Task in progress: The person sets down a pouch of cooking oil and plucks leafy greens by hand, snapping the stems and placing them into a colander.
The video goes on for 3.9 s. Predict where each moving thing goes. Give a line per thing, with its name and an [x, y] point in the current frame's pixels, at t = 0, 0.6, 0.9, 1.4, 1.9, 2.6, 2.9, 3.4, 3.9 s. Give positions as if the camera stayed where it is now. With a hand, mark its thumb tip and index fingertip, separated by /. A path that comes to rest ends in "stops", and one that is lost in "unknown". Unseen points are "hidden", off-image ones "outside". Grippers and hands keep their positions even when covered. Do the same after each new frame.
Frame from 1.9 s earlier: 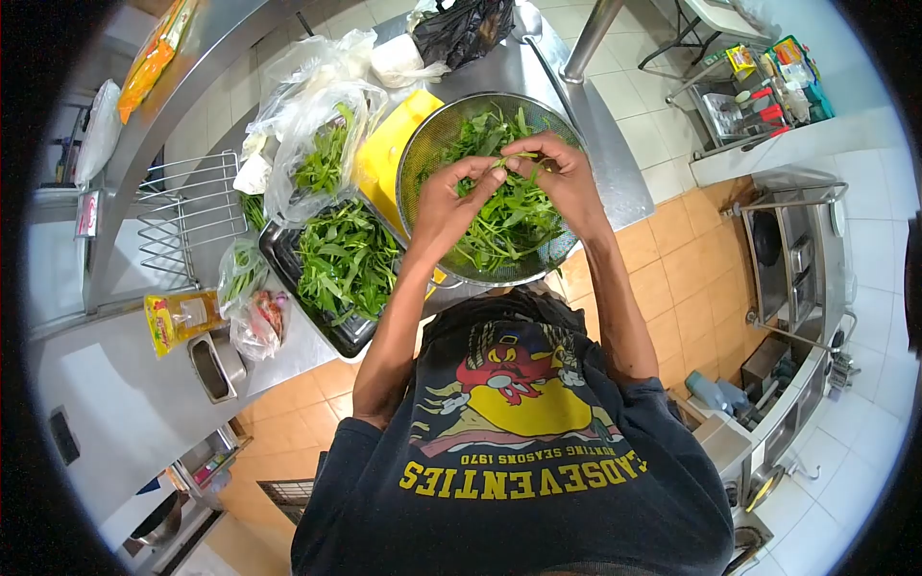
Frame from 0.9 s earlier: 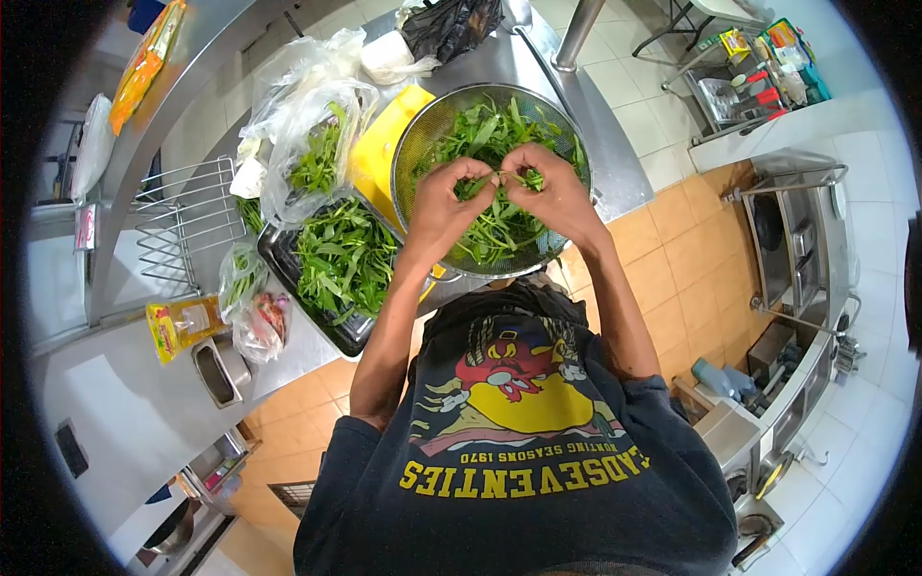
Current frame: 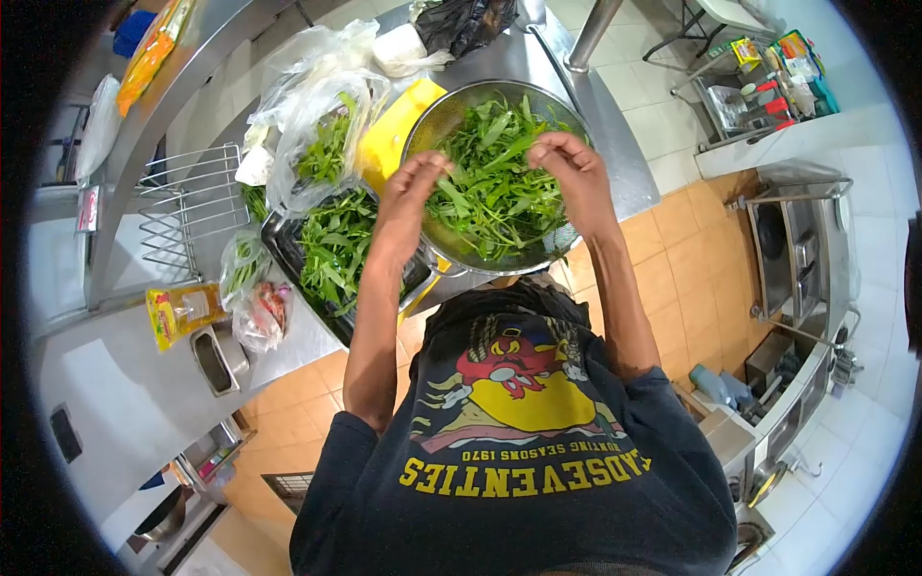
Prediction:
leafy green sprig: [521, 147] [516, 158] [513, 159] [496, 171] hidden hidden hidden hidden hidden
left hand: [436, 160]/[446, 162] [315, 231]/[311, 221] [385, 187]/[384, 178] [483, 183]/[478, 166] [312, 256]/[302, 243] [414, 202]/[410, 185] [457, 183]/[451, 168] [475, 194]/[483, 182] [478, 186]/[481, 171]
right hand: [535, 153]/[531, 146] [522, 160]/[518, 151] [522, 166]/[515, 157] [512, 179]/[508, 166] [547, 161]/[545, 149] [504, 116]/[507, 100] [520, 129]/[520, 114] [508, 215]/[505, 200] [558, 146]/[554, 144]

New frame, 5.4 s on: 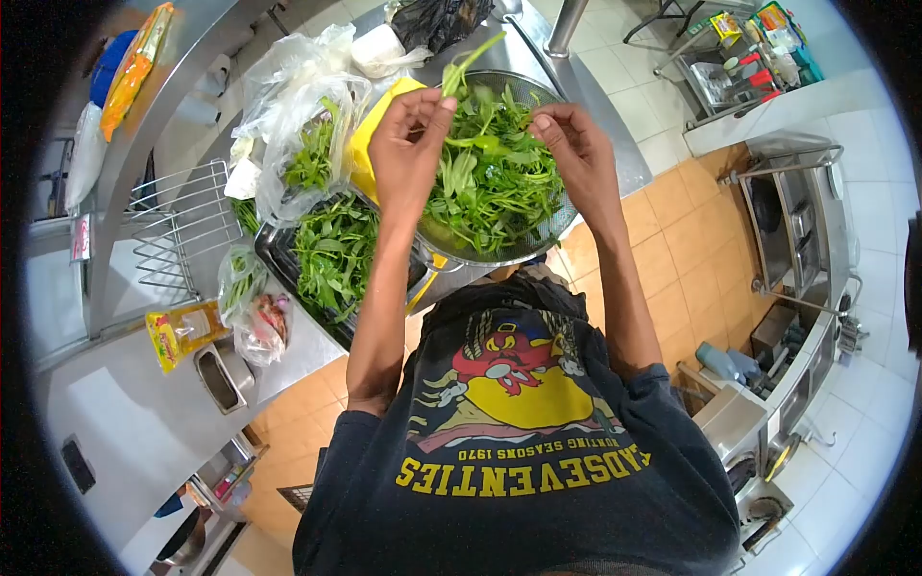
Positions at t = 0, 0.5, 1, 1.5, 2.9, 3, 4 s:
thick-stemmed leafy green sprig: [455, 78] [483, 145] [488, 133] [493, 133] [467, 131] [472, 135] [502, 106]
left hand: [452, 103]/[441, 98] [467, 138]/[459, 117] [475, 156]/[471, 125] [427, 131]/[436, 118] [451, 163]/[455, 153] [455, 163]/[458, 152] [300, 140]/[294, 126]
right hand: [535, 124]/[529, 119] [504, 158]/[500, 151] [518, 132]/[510, 114] [514, 139]/[510, 129] [513, 136]/[497, 119] [512, 135]/[494, 118] [543, 115]/[540, 98]

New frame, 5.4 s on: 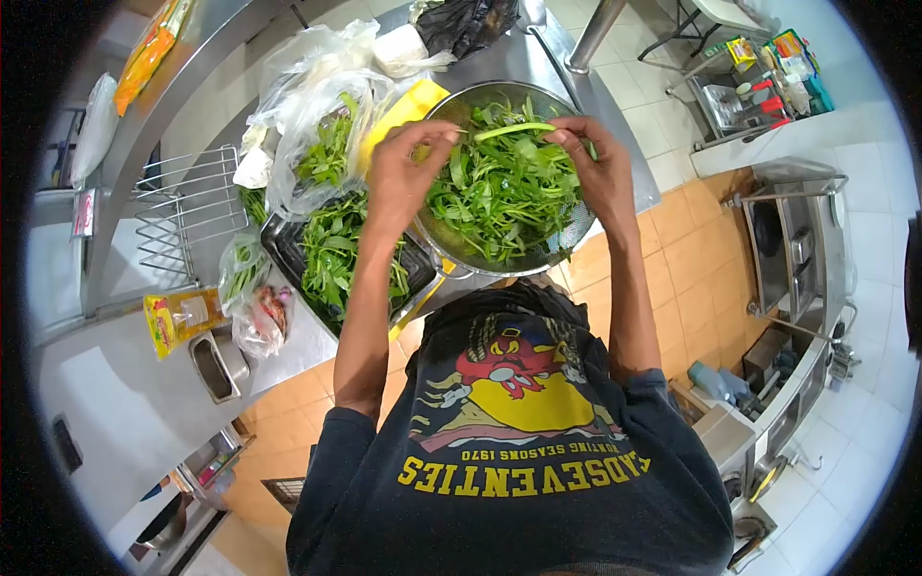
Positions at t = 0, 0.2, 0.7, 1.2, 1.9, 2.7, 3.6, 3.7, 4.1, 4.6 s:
thick-stemmed leafy green sprig: [514, 130] [521, 124] [501, 134] [506, 149] [506, 155] [532, 123] [492, 149] [489, 145] [489, 148] [525, 144]
left hand: [450, 141]/[449, 128] [339, 125]/[338, 113] [372, 135]/[369, 118] [495, 161]/[492, 144] [499, 160]/[496, 152] [338, 227]/[333, 215] [456, 145]/[457, 134] [457, 142]/[460, 131] [487, 165]/[489, 161] [449, 172]/[447, 160]
right hand: [557, 134]/[552, 125] [562, 134]/[558, 128] [540, 142]/[536, 133] [524, 156]/[523, 144] [514, 163]/[515, 152] [543, 135]/[533, 126] [524, 166]/[515, 153] [521, 163]/[514, 152] [522, 158]/[516, 150] [542, 146]/[540, 139]

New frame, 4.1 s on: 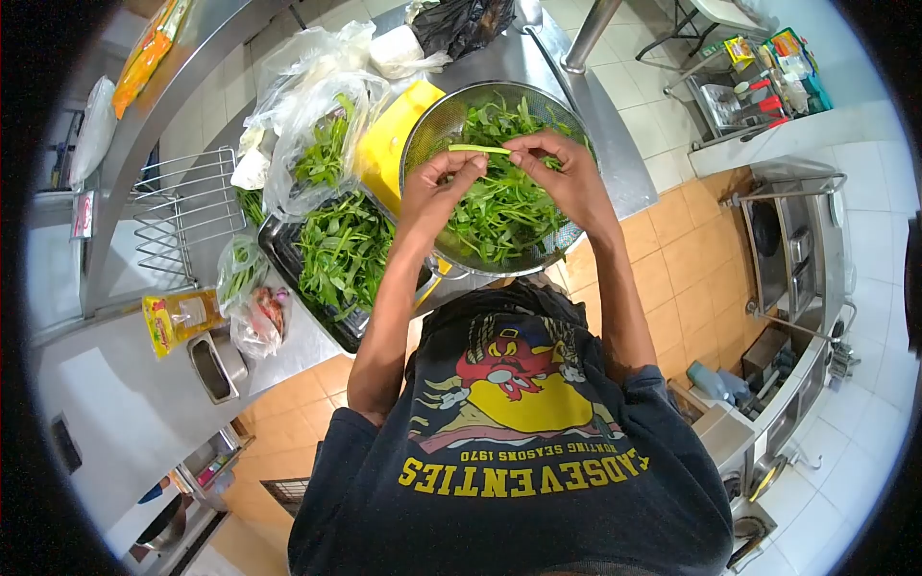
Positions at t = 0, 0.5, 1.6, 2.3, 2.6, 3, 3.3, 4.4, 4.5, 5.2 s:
thick-stemmed leafy green sprig: [483, 148] [519, 144] [482, 149] [491, 164] [533, 151] [504, 150] [493, 157] hidden hidden hidden
left hand: [481, 165]/[483, 162] [443, 172]/[441, 160] [479, 155]/[482, 148] [482, 171]/[477, 157] [472, 182]/[463, 167] [342, 232]/[338, 220] [371, 201]/[366, 186] [305, 164]/[296, 159] [308, 174]/[298, 164] [477, 166]/[472, 142]
right hand: [516, 158]/[510, 151] [536, 146]/[533, 139] [495, 170]/[499, 160] [505, 168]/[507, 162] [522, 148]/[524, 142] [522, 156]/[519, 147] [512, 158]/[506, 152] [536, 166]/[533, 156] [533, 168]/[529, 158] [547, 152]/[548, 135]

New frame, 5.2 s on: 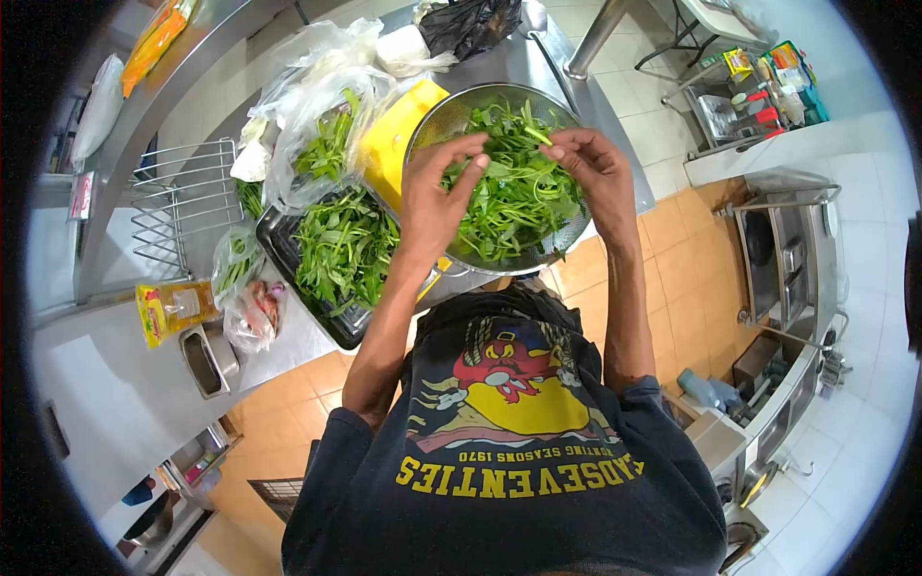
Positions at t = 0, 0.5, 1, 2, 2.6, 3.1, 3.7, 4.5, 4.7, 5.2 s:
leafy green sprig with curved stem: [534, 135] [507, 135] [507, 152] [504, 165] [539, 160] [490, 152] [490, 163] [528, 161] [532, 163] [503, 170]
left hand: [483, 162]/[480, 139] [476, 141]/[477, 134] [490, 160]/[488, 147] [492, 171]/[492, 165] [384, 153]/[393, 145] [476, 165]/[478, 157] [484, 164]/[486, 158] [383, 143]/[391, 141] [327, 147]/[317, 160] [452, 159]/[450, 148]
right hand: [553, 152]/[553, 136] [528, 159]/[539, 136] [523, 162]/[524, 150] [515, 175]/[514, 166] [556, 148]/[552, 141] [504, 169]/[498, 157] [496, 177]/[502, 172] [522, 174]/[524, 178] [529, 173]/[530, 175] [509, 176]/[515, 168]

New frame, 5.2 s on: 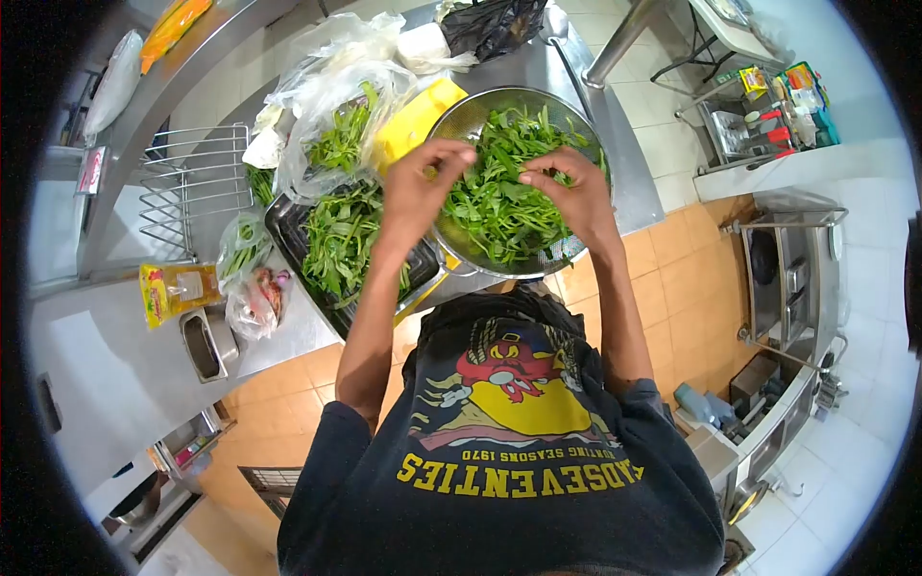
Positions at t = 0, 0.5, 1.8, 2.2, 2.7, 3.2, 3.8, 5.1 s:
leafy green sprig with curved stem: [519, 174] [497, 165] hidden hidden hidden hidden hidden hidden
thin-stemmed leafy green sprig: hidden hidden [539, 160] [530, 165] [514, 170] [515, 161] [513, 162] [534, 178]
left hand: [469, 160]/[467, 149] [474, 163]/[470, 152] [531, 181]/[527, 160] [516, 178]/[514, 162] [500, 156]/[501, 149] [496, 157]/[497, 156] [509, 172]/[505, 164] [320, 214]/[309, 194]
right hand: [525, 180]/[531, 172] [537, 170]/[536, 165] [547, 167]/[542, 156] [541, 169]/[532, 162] [554, 152]/[557, 140] [526, 172]/[528, 170] [524, 177]/[526, 173] [555, 159]/[551, 150]

